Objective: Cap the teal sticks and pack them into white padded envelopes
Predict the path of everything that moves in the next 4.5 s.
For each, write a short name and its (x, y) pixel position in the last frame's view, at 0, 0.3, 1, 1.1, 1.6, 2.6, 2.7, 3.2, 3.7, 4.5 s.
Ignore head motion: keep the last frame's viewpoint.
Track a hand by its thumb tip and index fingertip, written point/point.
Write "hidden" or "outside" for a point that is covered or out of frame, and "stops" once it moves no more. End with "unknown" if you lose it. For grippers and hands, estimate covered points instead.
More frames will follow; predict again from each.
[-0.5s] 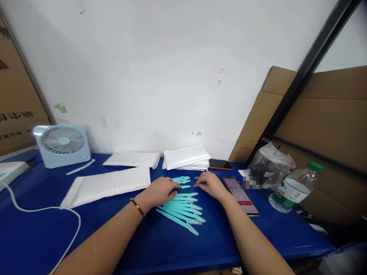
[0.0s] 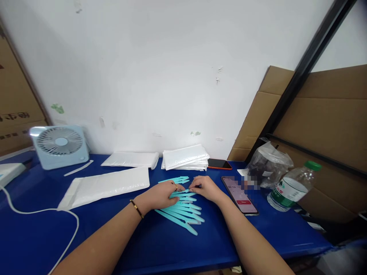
left hand: (180, 199)/(186, 190) (180, 197)/(183, 186) (183, 201)/(187, 190) (182, 199)/(186, 187) (182, 199)/(184, 184) (183, 197)/(185, 183) (183, 198)/(185, 183) (183, 201)/(185, 184) (177, 219)/(182, 183) (188, 207)/(186, 202)
right hand: (193, 187)/(191, 188) (205, 184)/(204, 184) (195, 187)/(193, 187) (198, 181)/(196, 179) (200, 179)/(195, 180) (203, 184)/(201, 184) (200, 183)/(198, 183) (197, 186)/(194, 185) (191, 218)/(188, 181) (197, 201)/(193, 178)

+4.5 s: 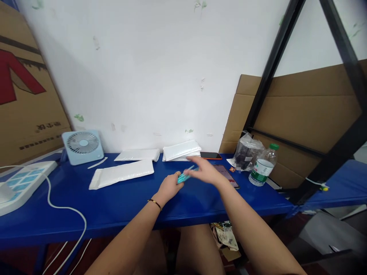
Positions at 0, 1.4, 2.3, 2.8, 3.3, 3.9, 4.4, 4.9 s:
bunch of teal sticks: (182, 178) (195, 176) (207, 175) (207, 172) (200, 177) (217, 162) (204, 144) (190, 135)
white padded envelope: (123, 173) (123, 173) (178, 195) (185, 174) (182, 174) (182, 175) (185, 164) (179, 161)
left hand: (184, 181)/(182, 179) (203, 201)/(193, 196) (170, 207)/(180, 207) (170, 181)/(163, 162) (184, 185)/(176, 154) (174, 182)/(182, 167) (184, 175)/(180, 157) (186, 161)/(179, 148)
right hand: (187, 171)/(185, 159) (191, 182)/(192, 181) (200, 167)/(200, 172) (198, 166)/(200, 171) (191, 172)/(193, 175) (219, 152)/(215, 158) (198, 139)/(192, 145) (181, 143)/(180, 138)

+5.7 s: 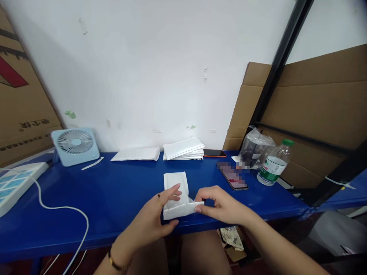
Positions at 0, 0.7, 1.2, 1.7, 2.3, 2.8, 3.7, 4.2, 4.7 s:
white padded envelope: (178, 196) (173, 182) (133, 147) (137, 150) stops
white padded envelope: (183, 147) (183, 147) (183, 147) (180, 147) (161, 174) (155, 160) (129, 143) (162, 150) (132, 178)
bunch of teal sticks: hidden hidden hidden hidden hidden hidden (188, 170) (183, 177) (180, 189)
left hand: (174, 218)/(181, 191) (160, 202)/(160, 192) (139, 201)/(139, 190) (151, 194)/(150, 186) (153, 164)/(165, 160) (160, 157)/(160, 152) (148, 147)/(141, 140) (160, 164)/(157, 146) (167, 171)/(166, 163)
right hand: (199, 207)/(198, 210) (180, 186)/(183, 190) (149, 138)/(151, 139) (197, 140)/(201, 140) (183, 195)/(175, 196) (202, 175)/(193, 172) (197, 162)/(198, 169) (189, 166)/(191, 169) (185, 177)/(183, 175)

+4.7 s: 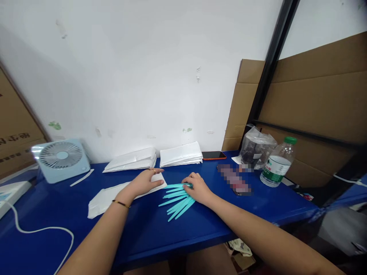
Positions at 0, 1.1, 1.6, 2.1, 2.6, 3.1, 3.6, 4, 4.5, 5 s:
bunch of teal sticks: (179, 200) (184, 193) stops
left hand: (163, 181)/(163, 172) (179, 184)/(175, 185) (177, 184)/(174, 184) (175, 183)/(171, 182) (178, 180)/(177, 177) (174, 180)/(173, 180) (182, 186)/(178, 188) (178, 183)/(174, 174) (181, 180)/(180, 182) (182, 195)/(179, 193)
right hand: (185, 185)/(182, 183) (195, 184)/(196, 182) (193, 182)/(194, 180) unknown

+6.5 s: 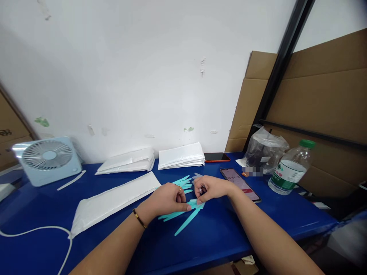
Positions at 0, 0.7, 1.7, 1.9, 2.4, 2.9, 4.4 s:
left hand: (190, 206)/(183, 205) (187, 208)/(180, 207) (175, 193)/(172, 192) (189, 207)/(182, 202) (176, 179)/(175, 186) (171, 172)/(171, 179) (188, 203)/(189, 201)
right hand: (199, 206)/(199, 200) (203, 207)/(201, 201) (203, 188)/(204, 184) (208, 205)/(203, 196) (204, 176)/(204, 176) (200, 168)/(196, 167) (194, 175)/(193, 174)

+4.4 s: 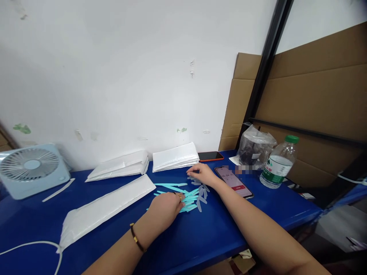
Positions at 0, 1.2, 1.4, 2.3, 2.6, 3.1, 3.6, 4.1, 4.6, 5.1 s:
left hand: (183, 205)/(185, 202) (166, 183)/(170, 182) (169, 184)/(173, 181) (172, 187)/(170, 188) (172, 186)/(170, 186) (168, 197)/(166, 196) (165, 199)/(166, 200) (164, 186)/(161, 191) (168, 183)/(166, 195) (170, 184)/(167, 194)
right hand: (189, 176)/(188, 174) (189, 179)/(188, 178) (185, 181)/(184, 181) (196, 179)/(194, 181) (194, 181)/(191, 183) (195, 189)/(196, 187) (197, 188)/(196, 186) (197, 186)/(196, 185) (192, 178)/(193, 178) (186, 182)/(186, 183)

